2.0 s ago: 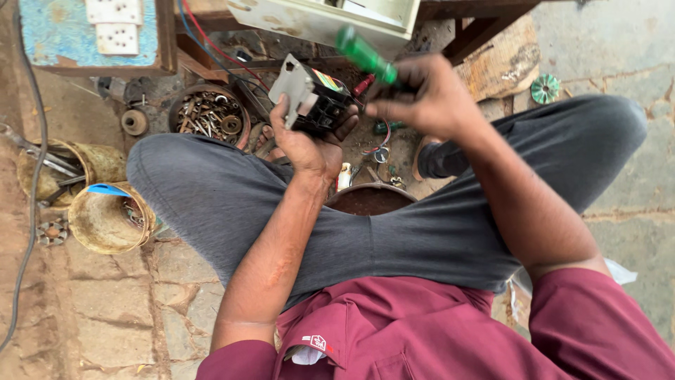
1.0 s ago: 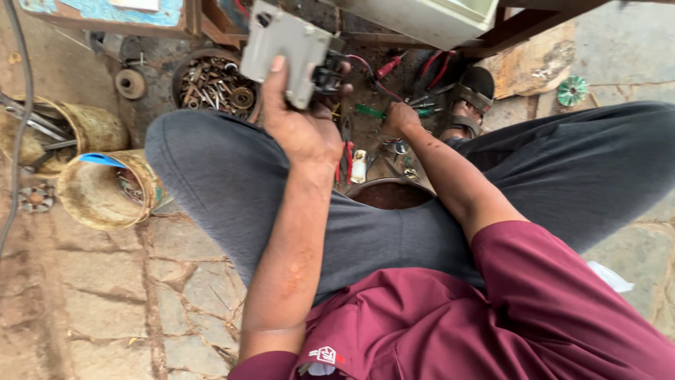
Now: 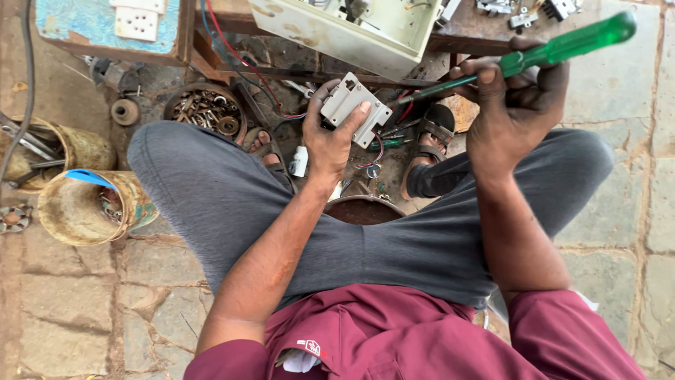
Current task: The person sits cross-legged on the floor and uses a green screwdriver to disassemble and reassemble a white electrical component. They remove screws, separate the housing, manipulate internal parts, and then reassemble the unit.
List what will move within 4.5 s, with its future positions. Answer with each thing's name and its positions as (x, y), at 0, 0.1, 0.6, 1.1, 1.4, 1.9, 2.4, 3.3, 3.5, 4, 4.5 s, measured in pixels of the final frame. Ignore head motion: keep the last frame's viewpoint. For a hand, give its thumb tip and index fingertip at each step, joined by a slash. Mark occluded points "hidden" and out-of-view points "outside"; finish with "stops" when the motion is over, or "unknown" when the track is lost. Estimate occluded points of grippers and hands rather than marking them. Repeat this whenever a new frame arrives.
white and black electrical contactor: (354, 109) (356, 110) (356, 110) (357, 111) (358, 112) (357, 114) (360, 120) (362, 118) stops
green-handled screwdriver: (522, 62) (516, 70) (492, 82) (474, 96) (470, 96) (472, 65) (446, 53) (454, 67) (450, 67) (449, 71) (459, 77)
left hand: (364, 109)/(342, 85) (366, 110)/(344, 84) (367, 110)/(345, 88) (368, 111)/(343, 88) (369, 111)/(345, 92) (364, 113)/(346, 98) (369, 120)/(355, 104) stops
right hand: (489, 68)/(519, 39) (489, 76)/(521, 48) (464, 87)/(495, 63) (448, 99)/(476, 79) (448, 100)/(471, 80) (434, 85)/(448, 48) (422, 85)/(426, 66) (421, 88)/(442, 79) (419, 88)/(439, 81) (416, 98)/(422, 80) (419, 95)/(425, 80)

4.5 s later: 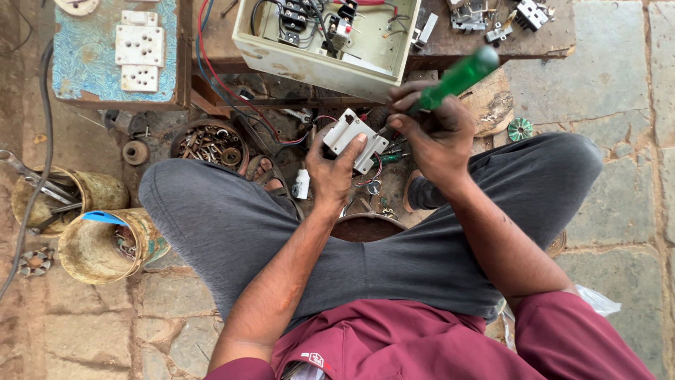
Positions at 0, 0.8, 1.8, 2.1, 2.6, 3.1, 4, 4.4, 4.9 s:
green-handled screwdriver: (432, 97) (462, 82) (435, 105) (429, 100) (427, 92) (459, 84) (436, 97) (447, 97) (432, 95)
right hand: (397, 116)/(400, 102) (417, 107)/(434, 89) (395, 123)/(411, 110) (396, 119)/(400, 109) (396, 115)/(407, 105) (412, 104)/(423, 96) (397, 118)/(405, 107) (398, 117)/(408, 109) (403, 119)/(403, 98)

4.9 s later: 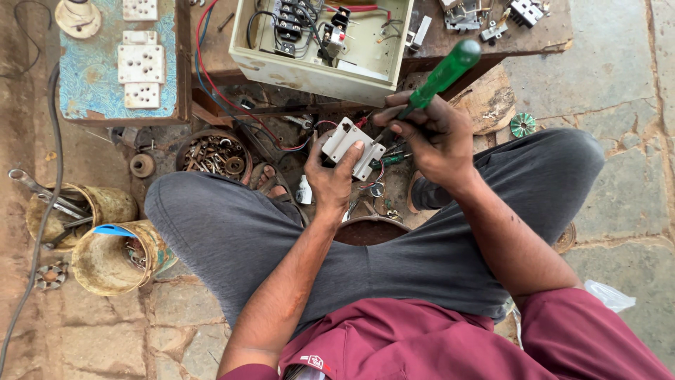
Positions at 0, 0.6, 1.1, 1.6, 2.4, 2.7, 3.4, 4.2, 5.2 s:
white and black electrical contactor: (352, 148) (351, 146) (346, 145) (344, 145) (342, 146) (342, 146) (340, 139) (329, 137) (327, 137)
green-handled screwdriver: (422, 97) (422, 103) (408, 79) (364, 118) (369, 114) (372, 112) (370, 112) (379, 112) (406, 118)
left hand: (359, 145)/(344, 131) (356, 144)/(341, 132) (354, 142)/(338, 128) (350, 142)/(331, 126) (346, 143)/(329, 126) (348, 144)/(330, 127) (347, 136)/(325, 120) (335, 138)/(311, 120) (328, 138)/(316, 123)
right hand: (395, 122)/(394, 101) (389, 126)/(388, 105) (399, 118)/(407, 101) (371, 143)/(375, 135) (370, 144)/(373, 136) (370, 144)/(373, 136) (367, 140)/(372, 134) (364, 138)/(363, 131) (388, 131)/(405, 141)

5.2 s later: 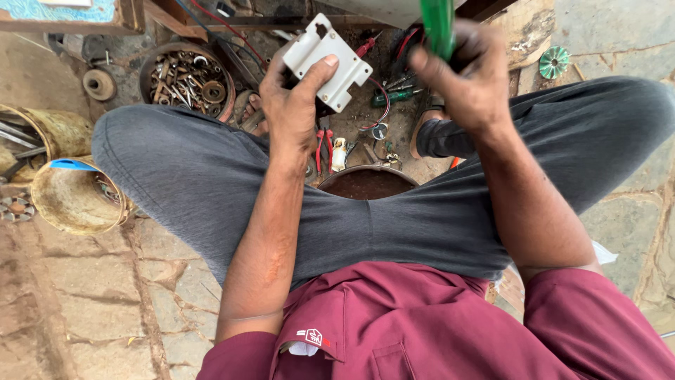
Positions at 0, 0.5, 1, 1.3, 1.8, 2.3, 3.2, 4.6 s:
white and black electrical contactor: (326, 63) (353, 71) (357, 83) (355, 82) (355, 81) (354, 80) (367, 95) (371, 96)
green-handled screwdriver: (440, 40) outside (530, 15) (533, 16) (519, 23) (495, 37) (490, 25) (478, 4)
left hand: (328, 65)/(312, 42) (356, 72)/(341, 43) (366, 72)/(344, 52) (365, 71)/(341, 50) (365, 68)/(339, 48) (363, 70)/(331, 49) (377, 87)/(354, 70) (378, 89)/(369, 77)
right hand: (413, 58)/(431, 75) outside (531, 11)/outside (525, 12)/outside (508, 23)/outside (514, 36)/outside (569, 28)/outside (424, 32)/outside

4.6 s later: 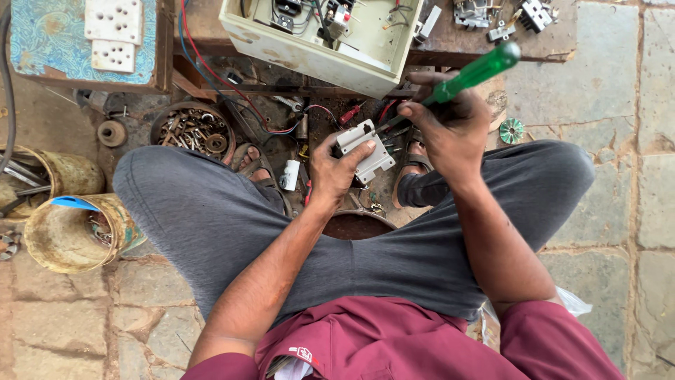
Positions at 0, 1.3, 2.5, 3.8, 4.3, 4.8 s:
green-handled screwdriver: (446, 91) (387, 116) (389, 117) (387, 118) stops
left hand: (370, 146)/(363, 135) (363, 140)/(348, 118) stops
right hand: (406, 107)/(416, 82) (375, 127)/(389, 124) (376, 135)/(390, 134) (378, 136)/(391, 130) (382, 133)/(391, 128) (378, 134)/(386, 125)

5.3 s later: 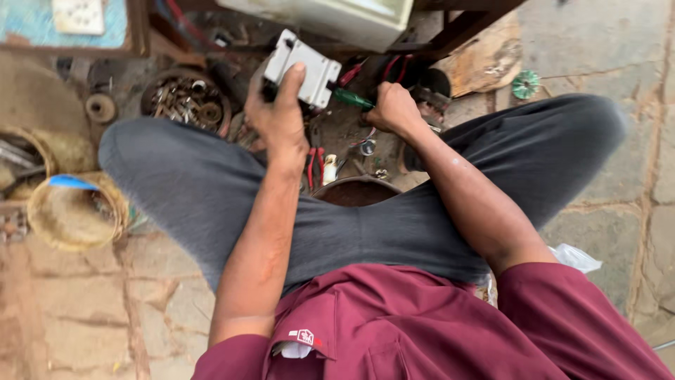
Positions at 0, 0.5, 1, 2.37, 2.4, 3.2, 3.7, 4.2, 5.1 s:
white and black electrical contactor: (302, 70) (310, 67) (329, 77) (348, 89) (348, 90) (350, 96) stops
green-handled screwdriver: (361, 102) (357, 112) (485, 44) (449, 61) (448, 61) (437, 75) (441, 81) (430, 53) (421, 50)
left hand: (296, 69)/(281, 53) (303, 69)/(288, 55) (325, 81)/(307, 66) (354, 91)/(322, 72) (353, 91)/(322, 72) (356, 98)/(329, 80) (358, 101)/(331, 85) (357, 99)/(336, 86) (357, 96)/(336, 84)
right hand: (364, 116)/(379, 103) (359, 118)/(373, 108) (479, 50)/(507, 3) (448, 70)/(543, 3) (444, 72)/(535, 5) (517, 64)/(517, 32) (525, 50)/(529, 12) (391, 77)/(400, 40) (385, 87)/(384, 63)

